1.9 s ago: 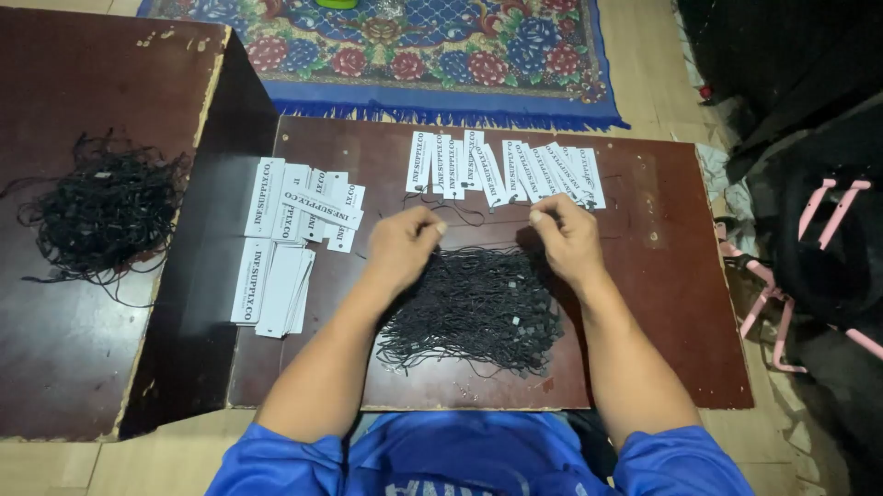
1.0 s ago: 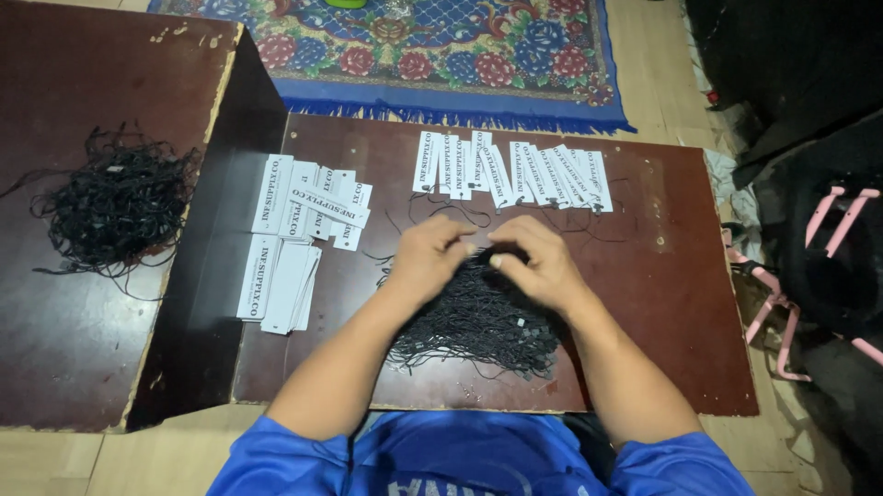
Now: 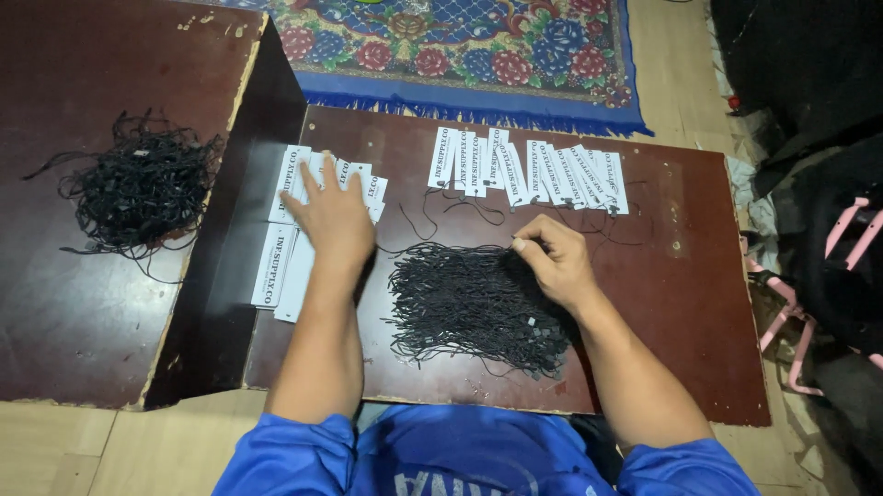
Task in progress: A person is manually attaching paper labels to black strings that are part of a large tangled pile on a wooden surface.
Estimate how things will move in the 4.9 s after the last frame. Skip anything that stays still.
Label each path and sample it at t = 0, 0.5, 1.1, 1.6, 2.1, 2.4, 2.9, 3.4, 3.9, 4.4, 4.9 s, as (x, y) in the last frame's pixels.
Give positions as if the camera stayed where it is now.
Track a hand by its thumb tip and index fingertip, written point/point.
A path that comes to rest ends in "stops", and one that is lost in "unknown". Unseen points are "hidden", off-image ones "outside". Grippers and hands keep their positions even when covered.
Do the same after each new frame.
white printed paper label: (348, 200) (352, 202) (422, 213) (428, 220) (486, 256) (489, 258) (492, 281) (492, 286) (573, 183) (510, 211) (557, 214)
black tag string: (516, 240) (516, 238) (515, 236) (511, 237) (514, 236) (513, 236) (503, 244) (497, 243) (501, 209) (498, 230) (516, 230)
left hand: (351, 209)/(358, 180) (358, 203)/(350, 202) (424, 206)/(417, 203) (424, 192)/(445, 196) (499, 244)/(506, 221) (504, 250)/(509, 225) (491, 240)/(506, 240) (492, 239)/(492, 251) (409, 187)/(411, 186) (451, 204)/(450, 212) (479, 241)/(472, 246)
right hand: (515, 238)/(514, 243) (516, 234)/(516, 240) (514, 236)/(515, 242) (513, 237)/(512, 242) (516, 235)/(512, 240) (514, 236)/(513, 241) (509, 245)/(510, 250) (497, 255)/(491, 239) (564, 208)/(559, 213) (537, 234)/(517, 226) (606, 198)/(602, 183)

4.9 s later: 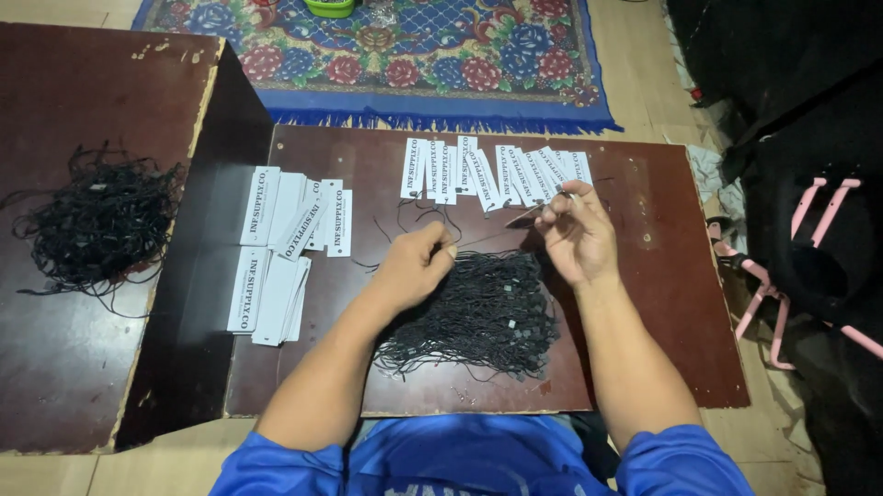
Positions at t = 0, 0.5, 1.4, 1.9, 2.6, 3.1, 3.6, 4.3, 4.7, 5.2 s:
white printed paper label: (528, 216) (548, 184) (573, 178) stops
black tag string: (490, 236) (509, 230) (553, 223) hidden hidden hidden hidden hidden hidden hidden
left hand: (453, 249)/(447, 255) (454, 248)/(453, 252) (438, 232)/(443, 219) (436, 229)/(441, 219) (436, 229)/(441, 220) (436, 230)/(441, 220) (439, 232)/(443, 223) (440, 233)/(446, 225) stops
right hand: (574, 198)/(570, 183) (576, 193)/(571, 185) (573, 201)/(574, 190) (569, 207)/(570, 200) (541, 241)/(537, 237) (545, 241)/(549, 241) (542, 250)/(543, 244) (527, 253)/(524, 246) (525, 247)/(532, 246) (549, 240)/(545, 237)

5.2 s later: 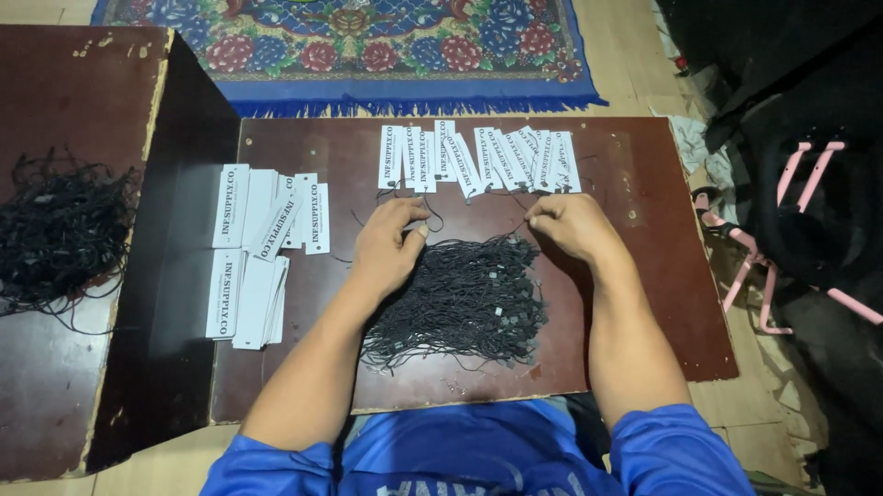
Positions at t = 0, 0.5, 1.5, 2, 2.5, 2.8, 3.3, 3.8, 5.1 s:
black tag string: hidden hidden hidden (465, 227) (471, 209) (457, 196) (457, 233) (457, 240) (489, 198)
left hand: (422, 228)/(428, 217) (422, 228)/(428, 218) (425, 232)/(430, 221) (449, 244)/(453, 209) (429, 228)/(434, 227) (391, 208)/(399, 208) (399, 213)/(402, 215) (456, 247)/(447, 262) (404, 206)/(404, 221)
right hand: (533, 223)/(529, 220) (532, 222)/(527, 213) (534, 214)/(522, 193) (490, 228)/(487, 224) (510, 204)/(509, 201) (527, 194)/(524, 189) (515, 226)/(507, 227) (456, 253)/(457, 255) (496, 209)/(496, 206)

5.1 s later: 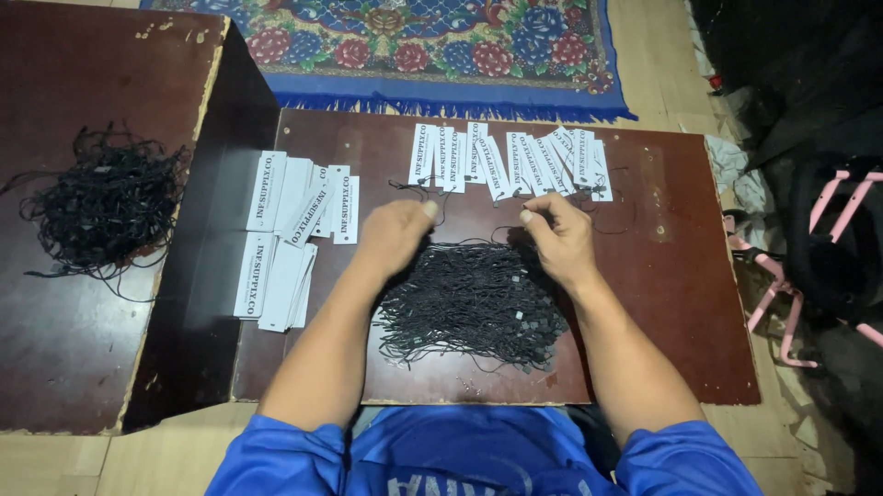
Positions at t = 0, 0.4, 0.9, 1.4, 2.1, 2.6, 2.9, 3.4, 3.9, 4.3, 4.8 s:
black tag string: (519, 203) (517, 216) (510, 223) stops
white printed paper label: (308, 216) (308, 216) (313, 211) (318, 205) (319, 180) (322, 189) hidden hidden hidden hidden hidden
left hand: (435, 204)/(433, 220) (374, 181)/(372, 178) (318, 202)/(303, 196) (372, 215)/(362, 215) (348, 211)/(336, 198) (311, 206)/(299, 201) (313, 203)/(295, 193) (289, 196)/(286, 194) (350, 203)/(346, 193) (361, 208)/(357, 182) (350, 196)/(348, 191)

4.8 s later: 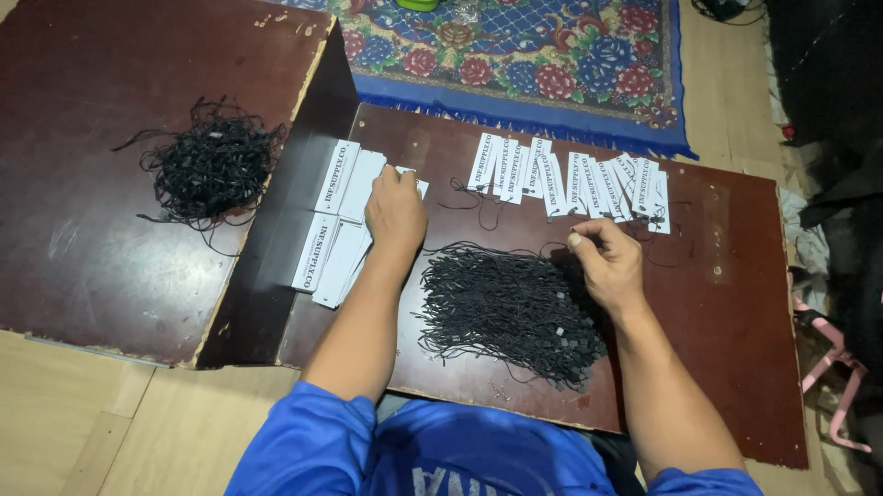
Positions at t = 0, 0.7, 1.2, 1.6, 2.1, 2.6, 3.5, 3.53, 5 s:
white printed paper label: (419, 190) (429, 202) (426, 203) (418, 194) (407, 182) (400, 215) stops
left hand: (411, 191)/(410, 186) (422, 217)/(411, 202) (412, 215)/(409, 200) (411, 214)/(419, 195) (406, 212)/(429, 185) (401, 229)/(390, 223) (342, 192)/(346, 198) (341, 192)/(346, 198) (373, 204)/(357, 190)

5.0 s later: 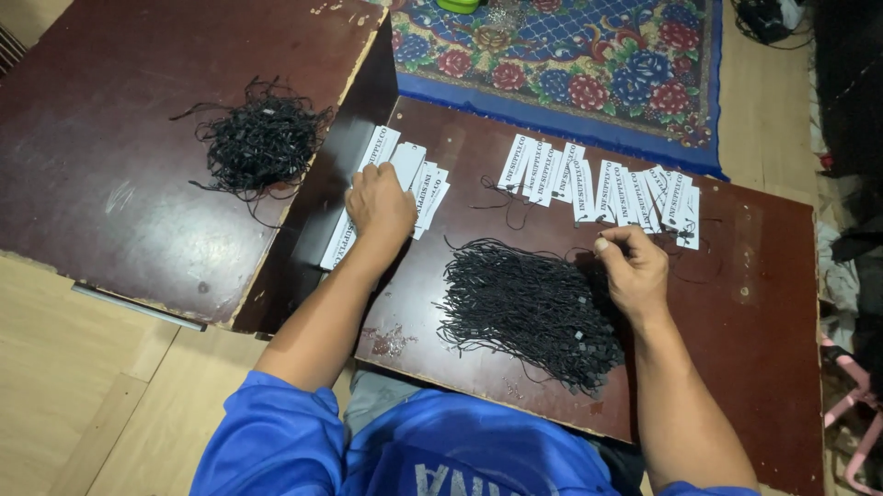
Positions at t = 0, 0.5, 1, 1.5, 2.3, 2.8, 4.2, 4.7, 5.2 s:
white printed paper label: (407, 163) (406, 164) (409, 152) (447, 172) (553, 200) (476, 145) (563, 247) (561, 251) (555, 268)
left hand: (404, 194)/(390, 180) (402, 191)/(387, 177) (409, 180)/(392, 157) (438, 199)/(441, 187) (548, 218)/(553, 215) (460, 161)/(462, 163) (546, 252)/(556, 255) (553, 249)/(569, 247) (555, 262)/(563, 268)
right hand: (600, 241)/(601, 238) (601, 240)/(602, 238) (602, 241)/(602, 238) (603, 241)/(604, 237) (594, 243)/(591, 238) (587, 244)/(584, 244) (590, 242)/(590, 246) (588, 242)/(586, 246) (582, 247)/(584, 252)

